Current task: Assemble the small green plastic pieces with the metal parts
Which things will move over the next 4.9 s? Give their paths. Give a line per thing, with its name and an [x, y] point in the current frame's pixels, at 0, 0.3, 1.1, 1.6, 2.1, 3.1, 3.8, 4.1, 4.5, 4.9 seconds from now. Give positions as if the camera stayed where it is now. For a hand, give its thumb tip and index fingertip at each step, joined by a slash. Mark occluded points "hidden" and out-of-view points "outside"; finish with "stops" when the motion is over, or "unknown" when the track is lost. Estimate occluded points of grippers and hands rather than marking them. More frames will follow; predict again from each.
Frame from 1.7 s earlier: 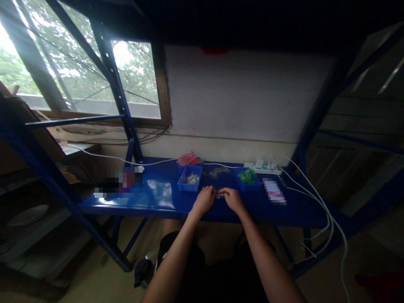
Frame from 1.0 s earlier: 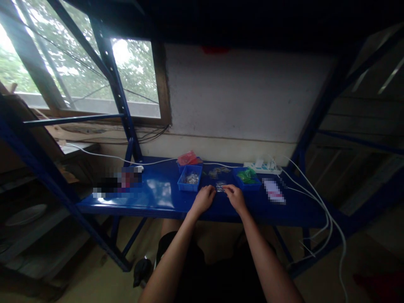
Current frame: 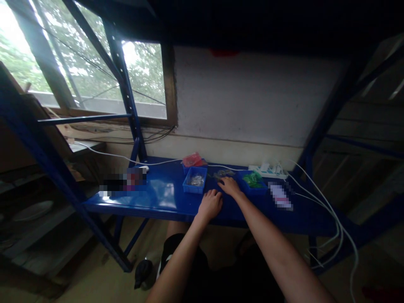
small clear bag of metal parts: hidden [221, 181] [225, 187] [225, 192] [223, 195] stops

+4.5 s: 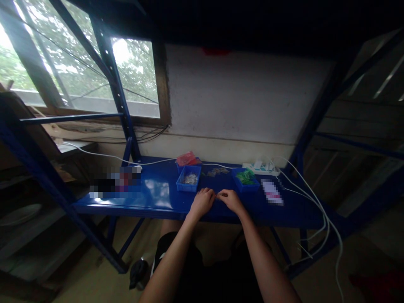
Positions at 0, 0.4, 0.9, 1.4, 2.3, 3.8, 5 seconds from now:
small clear bag of metal parts: [217, 195] [217, 195] [216, 195] [217, 192] [217, 189] [216, 190] [211, 177]
right hand: [216, 195]/[215, 197] [217, 193]/[215, 194] [218, 195]/[216, 195] [220, 191]/[217, 190] [221, 191]/[221, 192] [222, 194]/[218, 194] [211, 181]/[209, 176]

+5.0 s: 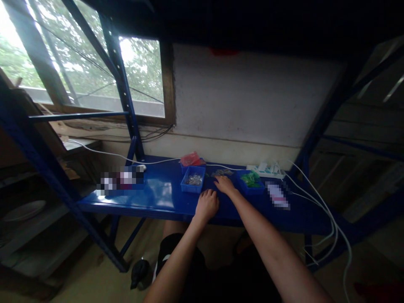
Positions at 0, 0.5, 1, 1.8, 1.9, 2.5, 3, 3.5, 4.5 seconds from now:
small clear bag of metal parts: hidden [218, 183] [219, 193] [220, 197] stops
right hand: [215, 182]/[213, 177] [221, 185]/[217, 182] [221, 193]/[220, 192] [221, 196]/[221, 198] [221, 196]/[222, 197] [220, 197]/[220, 197] [221, 198]/[220, 200] [220, 196]/[219, 198] [221, 194]/[221, 199]

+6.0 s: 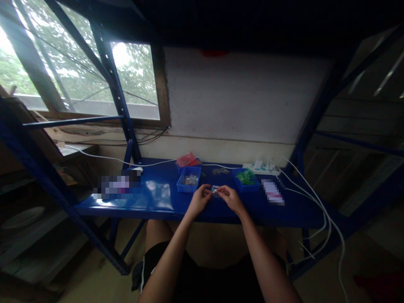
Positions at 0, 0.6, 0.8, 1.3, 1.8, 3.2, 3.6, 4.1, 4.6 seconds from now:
small clear bag of metal parts: [215, 191] [196, 179] hidden hidden hidden hidden hidden hidden hidden
small bag of green plastic pieces: hidden hidden hidden hidden [212, 169] [217, 194] [216, 192] [218, 194] [219, 191]
left hand: [212, 193]/[212, 187] [196, 182]/[197, 182] [193, 174]/[193, 172] [209, 176]/[211, 179] [209, 167]/[211, 166] [219, 191]/[214, 196] [217, 190]/[213, 195] [216, 191]/[213, 198] [218, 188]/[218, 192]

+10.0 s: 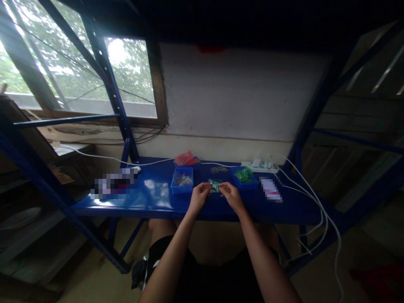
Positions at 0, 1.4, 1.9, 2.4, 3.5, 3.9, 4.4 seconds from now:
small bag of green plastic pieces: [215, 186] [217, 189] [231, 167] [241, 173] hidden hidden hidden
small clear bag of metal parts: hidden hidden hidden hidden [214, 172] [214, 187] [215, 192]
left hand: [212, 186]/[211, 186] [212, 188]/[213, 188] [211, 187]/[212, 184] [210, 188]/[212, 184] [210, 188]/[210, 181] [216, 188]/[216, 193] [215, 188]/[215, 194]
right hand: [220, 187]/[219, 187] [222, 185]/[220, 186] [232, 174]/[232, 167] [240, 176]/[240, 179] [217, 174]/[215, 174] [215, 189]/[215, 184] [216, 189]/[216, 189]

